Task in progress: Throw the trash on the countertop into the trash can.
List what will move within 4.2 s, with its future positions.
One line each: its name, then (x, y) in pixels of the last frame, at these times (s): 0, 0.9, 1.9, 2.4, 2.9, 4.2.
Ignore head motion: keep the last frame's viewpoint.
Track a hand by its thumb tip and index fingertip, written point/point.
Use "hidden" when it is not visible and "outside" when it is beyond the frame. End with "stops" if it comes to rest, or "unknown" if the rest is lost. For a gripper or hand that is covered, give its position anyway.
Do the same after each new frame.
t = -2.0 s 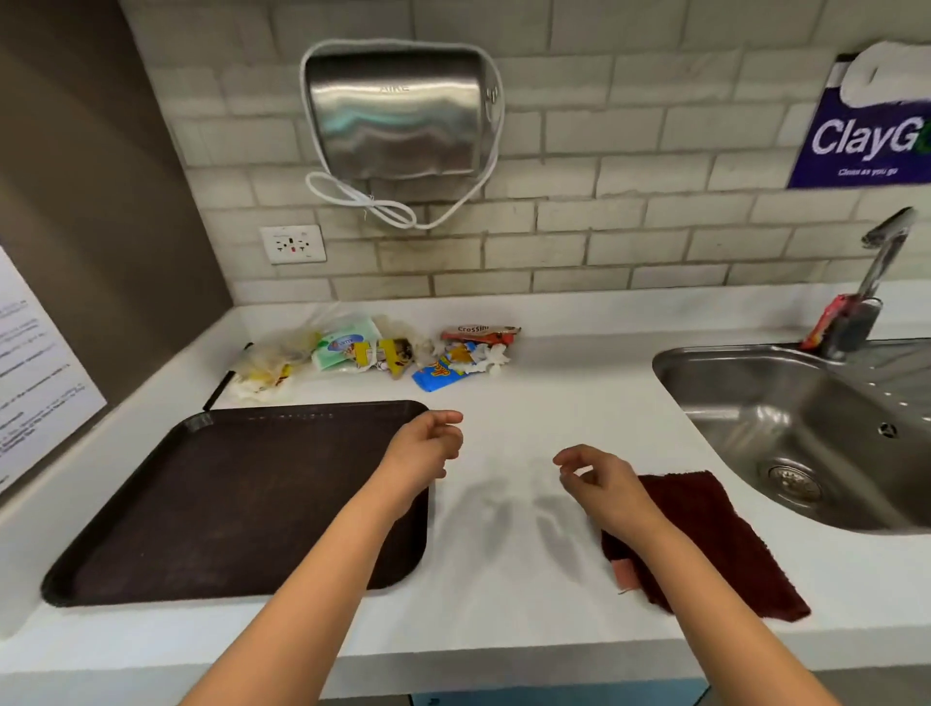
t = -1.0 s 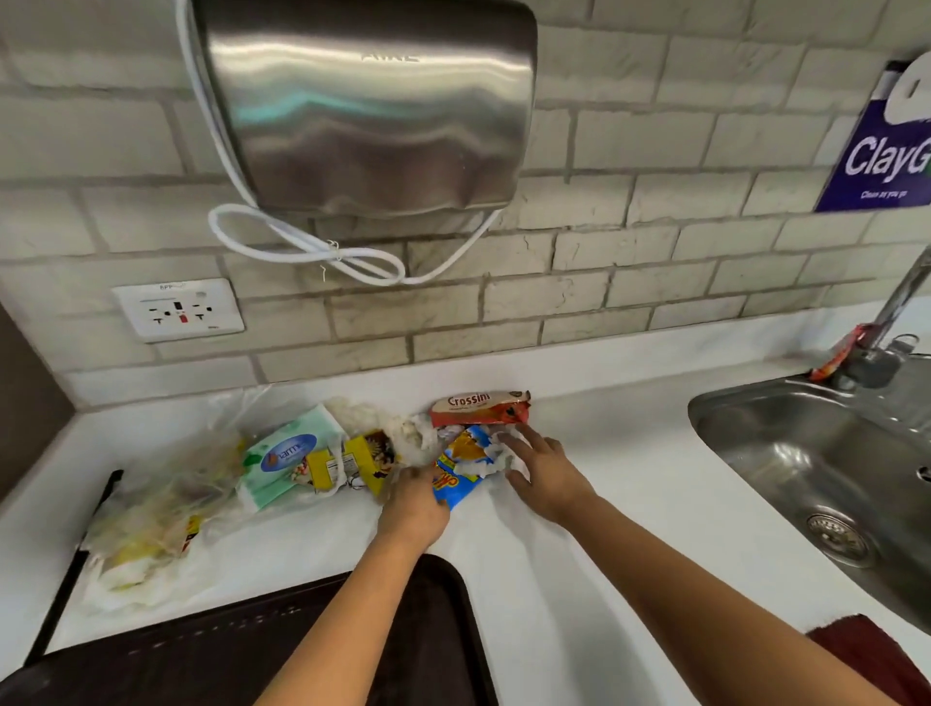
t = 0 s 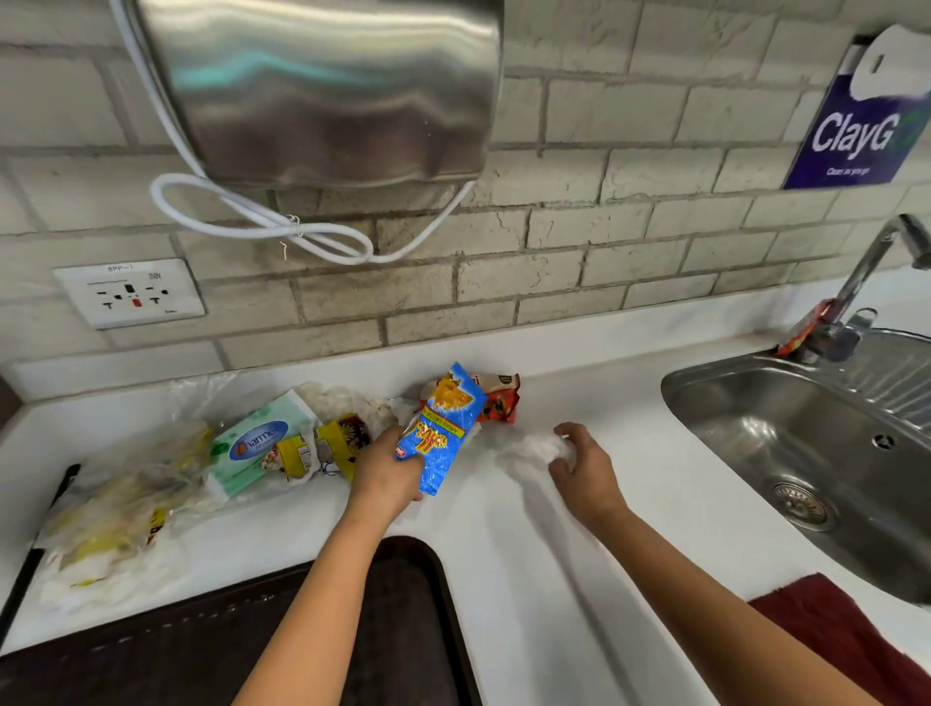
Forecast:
blue snack wrapper: (441, 426) (906, 686) outside outside outside outside
crumpled white tissue: (535, 448) outside outside outside outside outside
left hand: (410, 458)/(420, 445) outside/(831, 640) outside outside outside outside
right hand: (562, 462)/(553, 437) outside outside outside outside outside

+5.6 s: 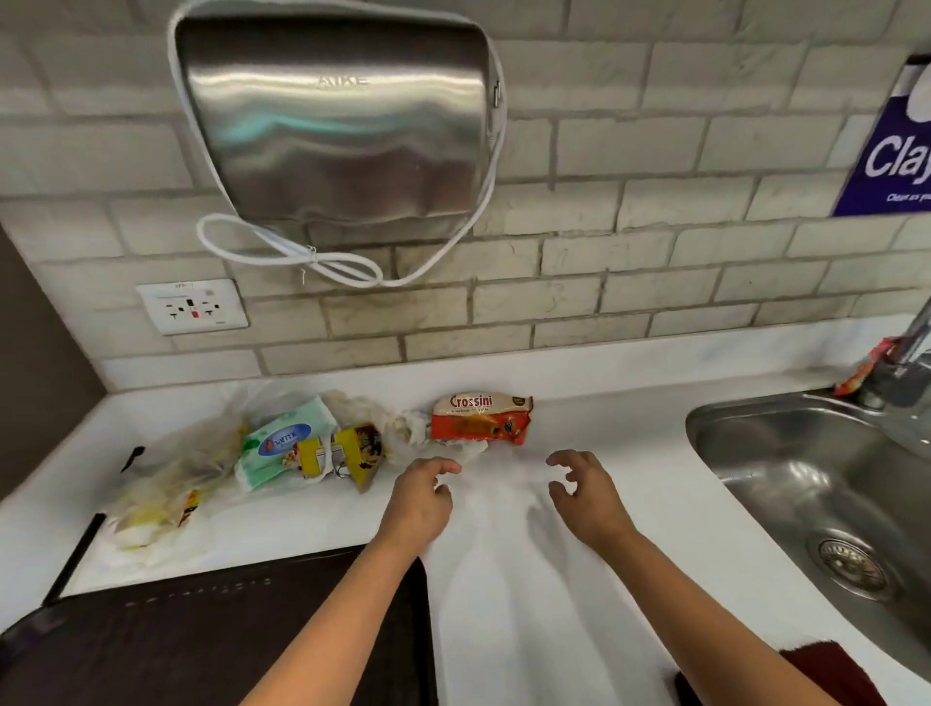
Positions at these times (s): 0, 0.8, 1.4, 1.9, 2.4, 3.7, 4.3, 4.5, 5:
red Crossini wrapper: (482, 418) (516, 398) (567, 443) (579, 474) (605, 481) outside outside outside outside
crumpled white tissue: (460, 450) (460, 432) (463, 434) (458, 475) (481, 458) outside outside outside outside
left hand: (440, 487)/(461, 469) (467, 447)/(443, 406) (458, 434)/(473, 425) (451, 449)/(461, 453) (455, 429)/(471, 421) outside outside outside outside
right hand: (554, 482)/(545, 461) (532, 407)/(541, 392) (596, 456)/(614, 442) (607, 483)/(630, 468) (633, 492)/(658, 478) outside outside outside outside

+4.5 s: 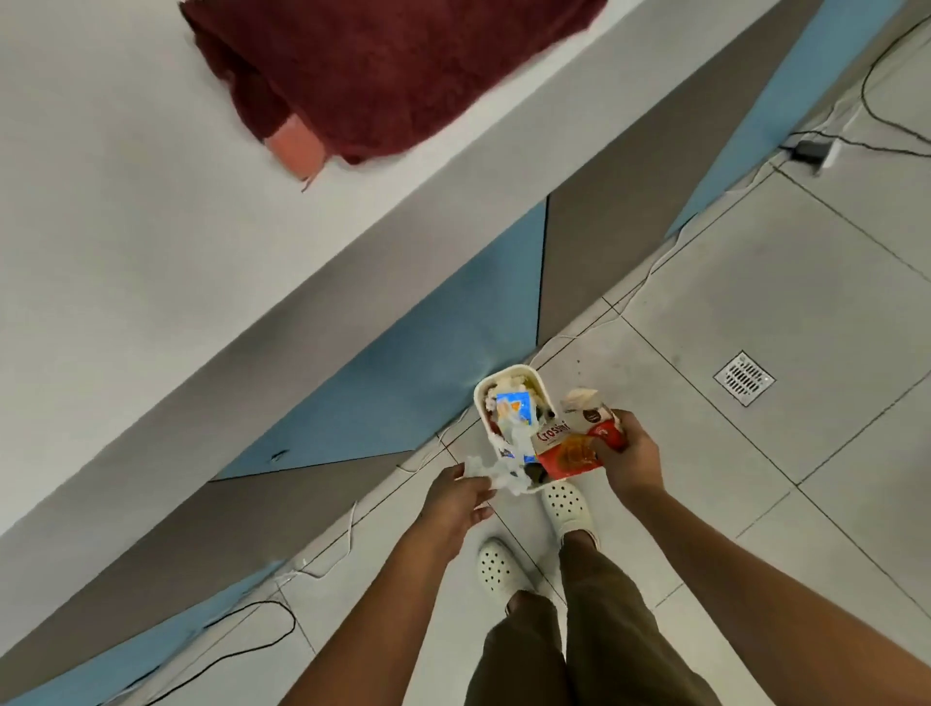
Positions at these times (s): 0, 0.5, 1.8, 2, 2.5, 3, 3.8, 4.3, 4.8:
red Crossini wrapper: (576, 441) (545, 403) (520, 396) stops
crumpled white tissue: (495, 473) (504, 411) (506, 399) (512, 401) (512, 414) (512, 414) (512, 414) hidden hidden
left hand: (491, 482)/(478, 461) (496, 416)/(495, 402) (515, 419)/(508, 399) (512, 424)/(509, 398) (523, 415)/(524, 392) (476, 362)/(497, 317) outside outside outside
right hand: (594, 437)/(597, 414) (535, 464)/(525, 438) (519, 441)/(524, 407) (522, 446)/(527, 415) (561, 436)/(555, 407) (538, 376)/(524, 322) (107, 73)/outside outside outside

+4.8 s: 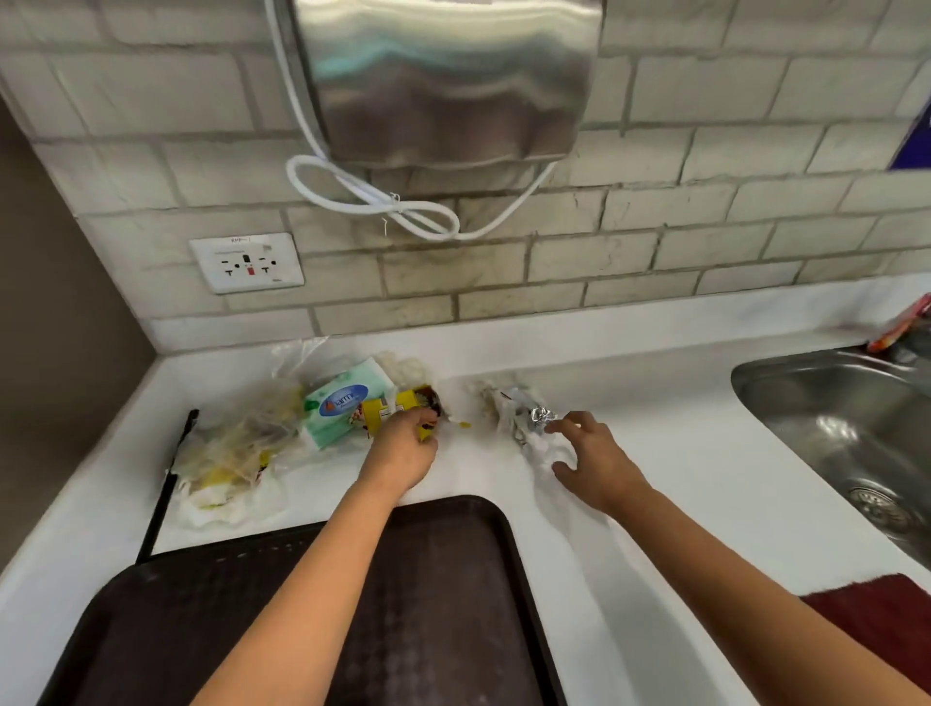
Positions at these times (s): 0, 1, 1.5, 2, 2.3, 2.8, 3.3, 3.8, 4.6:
yellow snack wrapper: (403, 409) (435, 409) (441, 386) (456, 383) (480, 394) (626, 449) outside outside outside
bunch of foil and tissue scraps: (524, 413) (522, 412) (547, 407) (583, 402) (636, 407) (761, 476) outside outside outside
left hand: (431, 436)/(435, 412) (421, 389)/(433, 373) (422, 366)/(422, 358) (431, 374)/(433, 367) (453, 377)/(450, 368) (594, 440)/(598, 393) (930, 647)/outside outside outside
right hand: (555, 458)/(543, 422) (516, 426)/(512, 408) (549, 420)/(545, 407) (583, 408)/(578, 400) (636, 401)/(640, 392) (791, 484)/(815, 485) outside outside outside

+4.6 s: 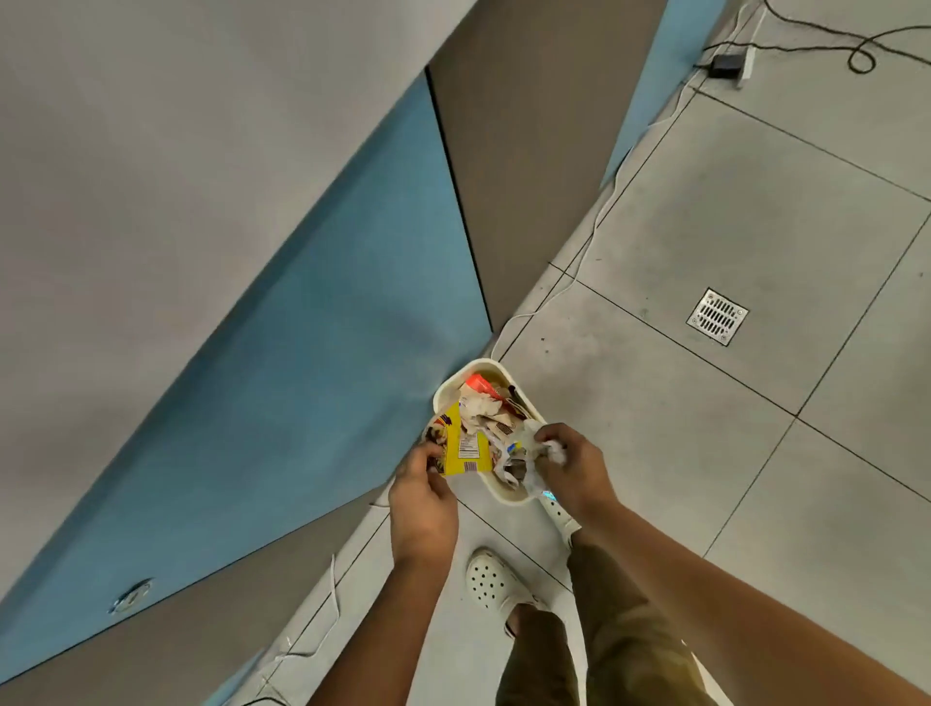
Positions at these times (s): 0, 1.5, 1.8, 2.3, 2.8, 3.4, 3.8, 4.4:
yellow snack wrapper: (461, 441) (496, 424) stops
left hand: (429, 469)/(441, 448) (476, 441)/(477, 418) (472, 448)/(479, 429) (435, 362)/(464, 283) unknown
right hand: (542, 463)/(533, 446) (555, 483)/(549, 441) (552, 486)/(543, 456) (515, 432)/(456, 380) unknown

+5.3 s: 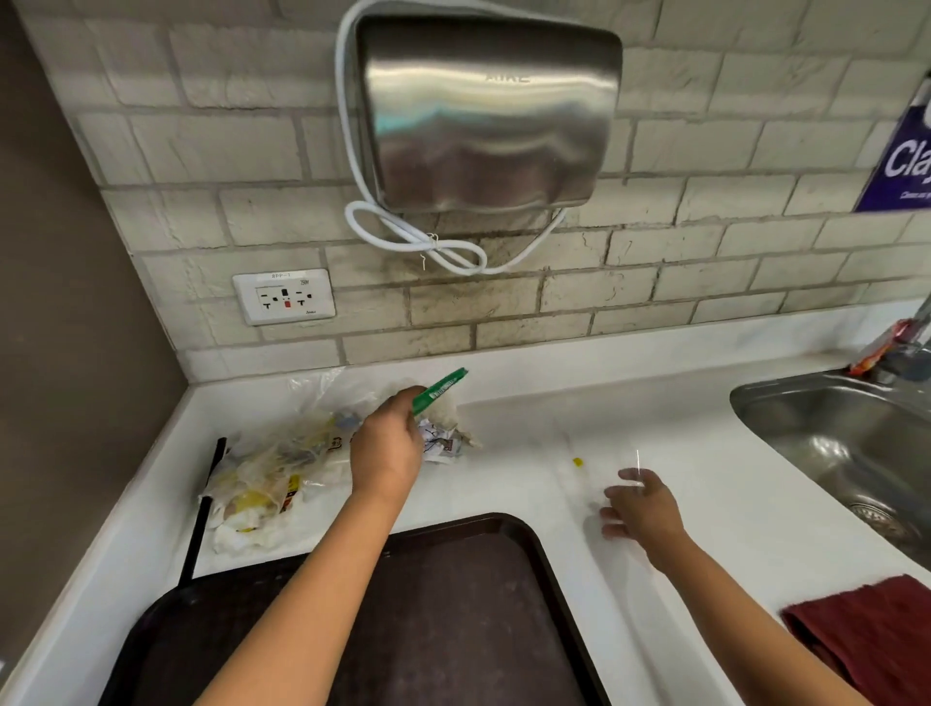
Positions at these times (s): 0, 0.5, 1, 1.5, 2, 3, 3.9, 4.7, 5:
green tissue pack: (438, 390) (661, 478) outside outside outside outside outside outside outside
clear plastic wrapper: (618, 469) (789, 559) outside outside outside hidden hidden hidden hidden
left hand: (402, 410)/(416, 379) (598, 501)/(625, 434) outside outside outside outside outside outside outside
right hand: (613, 498)/(615, 481) (784, 600)/(805, 506) outside outside outside outside outside outside outside

